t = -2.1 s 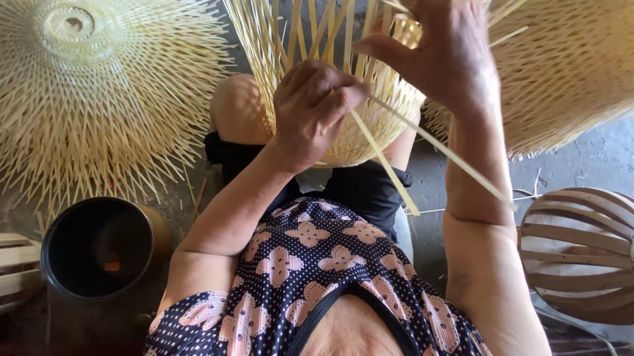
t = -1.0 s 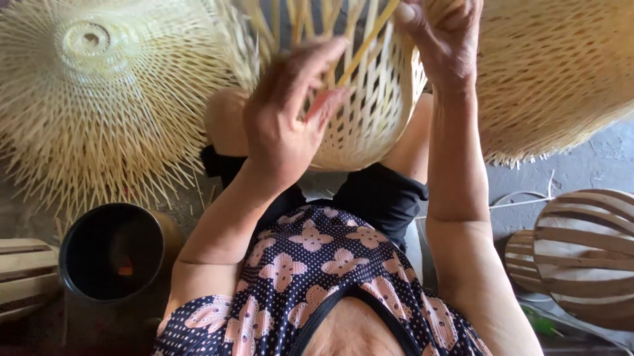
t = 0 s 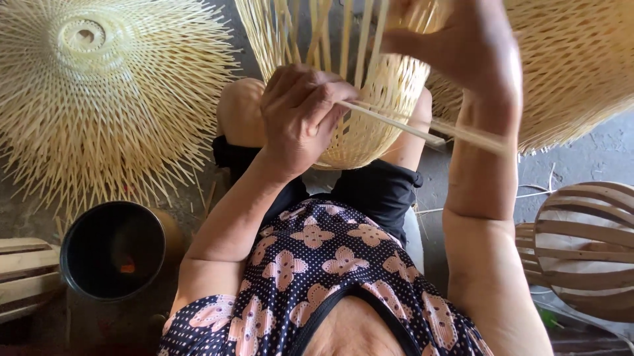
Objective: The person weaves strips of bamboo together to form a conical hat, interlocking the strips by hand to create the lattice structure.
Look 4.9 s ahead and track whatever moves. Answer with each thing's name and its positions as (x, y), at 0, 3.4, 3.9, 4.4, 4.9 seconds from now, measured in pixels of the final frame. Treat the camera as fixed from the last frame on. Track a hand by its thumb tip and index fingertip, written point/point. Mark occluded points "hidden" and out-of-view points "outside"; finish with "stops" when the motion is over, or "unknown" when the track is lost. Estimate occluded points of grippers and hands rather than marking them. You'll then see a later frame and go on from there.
left hand: (357, 91)/(348, 94) (315, 63)/(291, 35) (337, 86)/(309, 65) (344, 100)/(318, 78) (349, 94)/(336, 89)

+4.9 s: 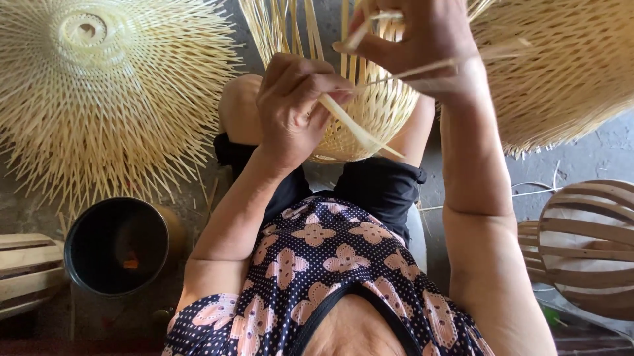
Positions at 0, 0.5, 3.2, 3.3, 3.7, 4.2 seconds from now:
left hand: (354, 91)/(341, 86) (352, 86)/(339, 84) (342, 88)/(338, 87) (343, 87)/(337, 85) (345, 84)/(340, 88) (341, 81)/(330, 80)

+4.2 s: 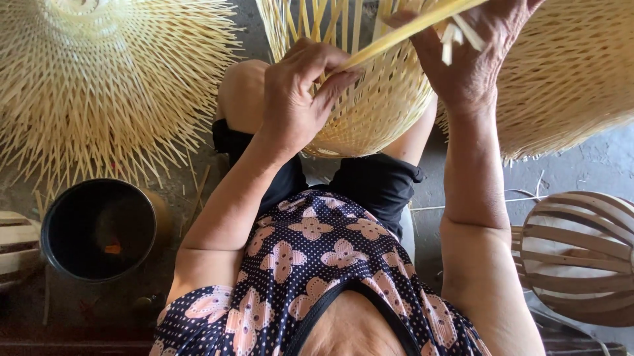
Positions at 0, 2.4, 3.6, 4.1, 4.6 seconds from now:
left hand: (357, 73)/(347, 71) (351, 85)/(355, 87) (346, 78)/(339, 80) stops
right hand: (402, 29)/outside (346, 36)/(369, 15) unknown

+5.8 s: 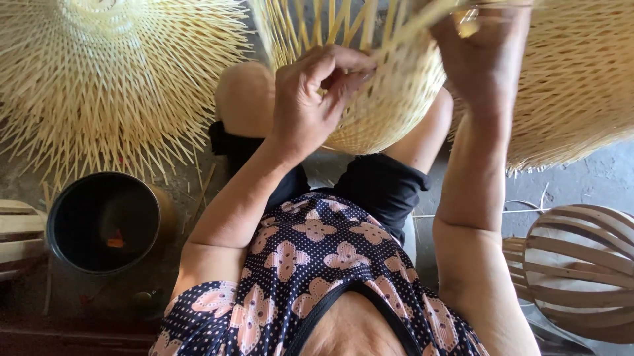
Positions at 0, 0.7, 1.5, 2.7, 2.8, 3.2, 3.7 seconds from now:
left hand: (367, 70)/(368, 65) (327, 68)/(313, 44) (361, 87)/(337, 55) (368, 92)/(356, 89) (367, 92)/(354, 91) (368, 94)/(358, 91) (373, 87)/(362, 62)
right hand: (426, 14)/outside (439, 7)/(441, 23) (424, 7)/(432, 10) unknown

